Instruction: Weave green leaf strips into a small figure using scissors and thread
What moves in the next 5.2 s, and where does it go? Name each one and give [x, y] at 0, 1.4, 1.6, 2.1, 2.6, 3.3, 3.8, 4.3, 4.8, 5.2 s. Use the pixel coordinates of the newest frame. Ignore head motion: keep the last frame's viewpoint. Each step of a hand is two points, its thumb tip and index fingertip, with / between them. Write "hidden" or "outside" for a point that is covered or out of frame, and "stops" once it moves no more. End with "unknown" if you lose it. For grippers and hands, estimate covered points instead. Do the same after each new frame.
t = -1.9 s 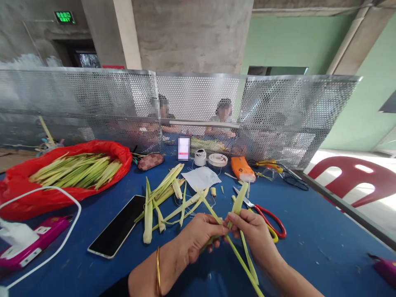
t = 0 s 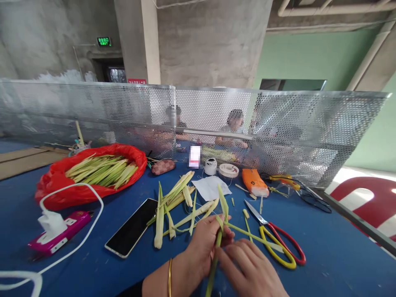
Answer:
woven green leaf strip figure: [223, 223] [226, 231] [229, 234] [239, 240] [240, 236] [236, 227] [235, 227] [231, 225] [236, 232] [239, 237]
left hand: [228, 215]/[231, 221] [225, 219]/[229, 226] [231, 221]/[234, 232] [244, 233]/[244, 240] [239, 229]/[240, 232] [241, 230]/[240, 225] [241, 231]/[235, 227] [234, 228]/[231, 224] [235, 238]/[238, 235] [237, 242]/[244, 235]
right hand: [229, 257]/[217, 253] [239, 243]/[228, 230] [241, 239]/[232, 237] [238, 233]/[237, 229] [241, 229]/[242, 229] [241, 226]/[241, 235] [249, 229]/[243, 234] [244, 228]/[250, 252] [239, 230]/[247, 246] [241, 227]/[240, 232]

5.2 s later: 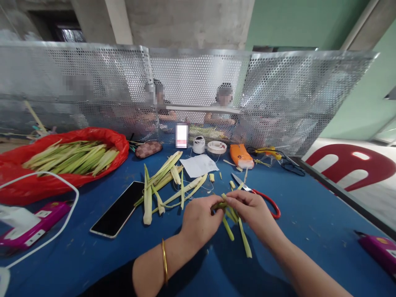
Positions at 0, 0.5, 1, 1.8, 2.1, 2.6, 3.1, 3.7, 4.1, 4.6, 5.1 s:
woven green leaf strip figure: [223, 205] [231, 216] [236, 222] [219, 196] [215, 193] [221, 204] [227, 217] [214, 192] [211, 189] [220, 196] [210, 198]
left hand: [221, 209]/[228, 203] [226, 219]/[234, 219] [235, 228]/[237, 223] [228, 210]/[224, 201] [226, 198]/[219, 198] [229, 209]/[224, 203] [232, 208]/[234, 225] [222, 198]/[222, 189] [222, 192]/[222, 187] [228, 196]/[230, 193] [228, 202]/[223, 201]
right hand: [225, 197]/[224, 202] [238, 195]/[240, 204] [242, 184]/[243, 189] [229, 188]/[231, 201] [217, 204]/[222, 219] [228, 190]/[228, 196] [229, 190]/[231, 198] [213, 207]/[214, 215] [211, 215]/[212, 229] [210, 214]/[211, 229] [231, 195]/[227, 196]

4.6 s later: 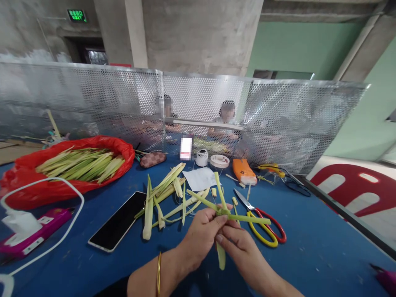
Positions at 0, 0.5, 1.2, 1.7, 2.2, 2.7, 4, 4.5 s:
woven green leaf strip figure: [223, 214] [213, 215] [213, 210] [224, 223] [231, 241] [226, 223] [223, 223] [222, 215]
left hand: [232, 214]/[234, 210] [232, 220]/[227, 219] [223, 209]/[215, 213] [226, 207]/[235, 224] [240, 239]/[241, 254] [238, 223]/[235, 231] [230, 211]/[234, 231] [230, 216]/[227, 221]
right hand: [213, 233]/[213, 249] [235, 213]/[231, 213] [241, 208]/[241, 211] [236, 206]/[233, 216] [234, 210]/[235, 219] [245, 199]/[246, 196] [249, 201]/[247, 211] [225, 224]/[230, 242]

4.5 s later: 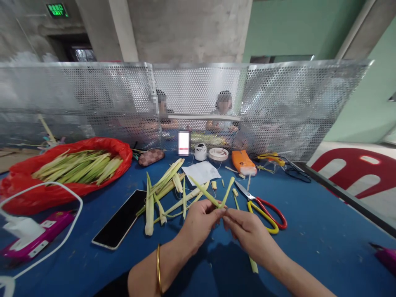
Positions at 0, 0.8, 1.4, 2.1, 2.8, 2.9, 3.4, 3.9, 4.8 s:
woven green leaf strip figure: [222, 207] [219, 206] [216, 208] [227, 222] [227, 217] [222, 205] [222, 203] [220, 205] [217, 204]
left hand: [229, 208]/[227, 212] [218, 201]/[227, 207] [220, 203]/[222, 205] [239, 218]/[238, 228] [232, 210]/[236, 214] [226, 206]/[230, 201] [227, 206]/[229, 199] [224, 204]/[226, 200] [224, 201]/[225, 200]
right hand: [224, 215]/[230, 232] [226, 211]/[228, 223] [225, 210]/[232, 226] [231, 205]/[229, 213] [236, 196]/[232, 199] [235, 196]/[233, 198] [218, 213]/[217, 227] [214, 223]/[215, 237] [233, 197]/[229, 210]

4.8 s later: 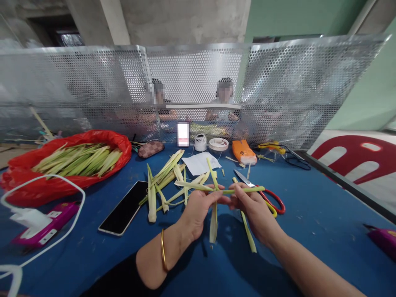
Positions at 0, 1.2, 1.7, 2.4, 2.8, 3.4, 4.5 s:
woven green leaf strip figure: [217, 191] [227, 208] [224, 203] [221, 200] [231, 221] [216, 197] [223, 202]
left hand: [224, 188]/[225, 188] [236, 207]/[233, 215] [226, 192]/[232, 207] [223, 190]/[228, 202] [242, 223]/[236, 237] [220, 189]/[222, 189] [228, 198]/[233, 201]
right hand: [233, 185]/[229, 197] [232, 188]/[226, 197] [237, 180]/[232, 192] [243, 181]/[240, 182] [224, 202]/[230, 211] [226, 210]/[221, 212] [232, 194]/[234, 205]

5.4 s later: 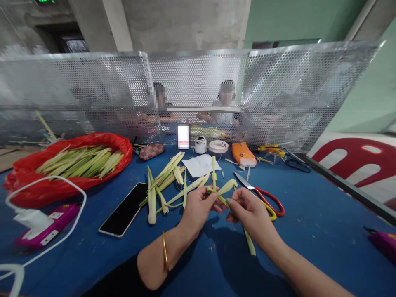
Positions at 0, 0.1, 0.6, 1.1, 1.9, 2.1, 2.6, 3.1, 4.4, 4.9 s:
woven green leaf strip figure: [217, 194] [215, 194] [224, 200] [224, 198] [221, 195] [222, 195] [218, 193] [219, 195] [233, 214] [245, 237]
left hand: [221, 192]/[221, 190] [219, 191]/[219, 189] [229, 207]/[228, 213] [235, 206]/[230, 208] [226, 194]/[226, 195] [227, 195]/[224, 193] [223, 193]/[221, 193] [226, 194]/[216, 195] [229, 219]/[234, 225] [242, 243]/[234, 248]
right hand: [226, 197]/[232, 203] [227, 198]/[222, 200] [228, 200]/[226, 207] [227, 195]/[233, 204] [226, 199]/[227, 207] [225, 202]/[226, 214] [238, 187]/[232, 185] [231, 193]/[232, 199] [228, 196]/[233, 206] [232, 192]/[235, 201]

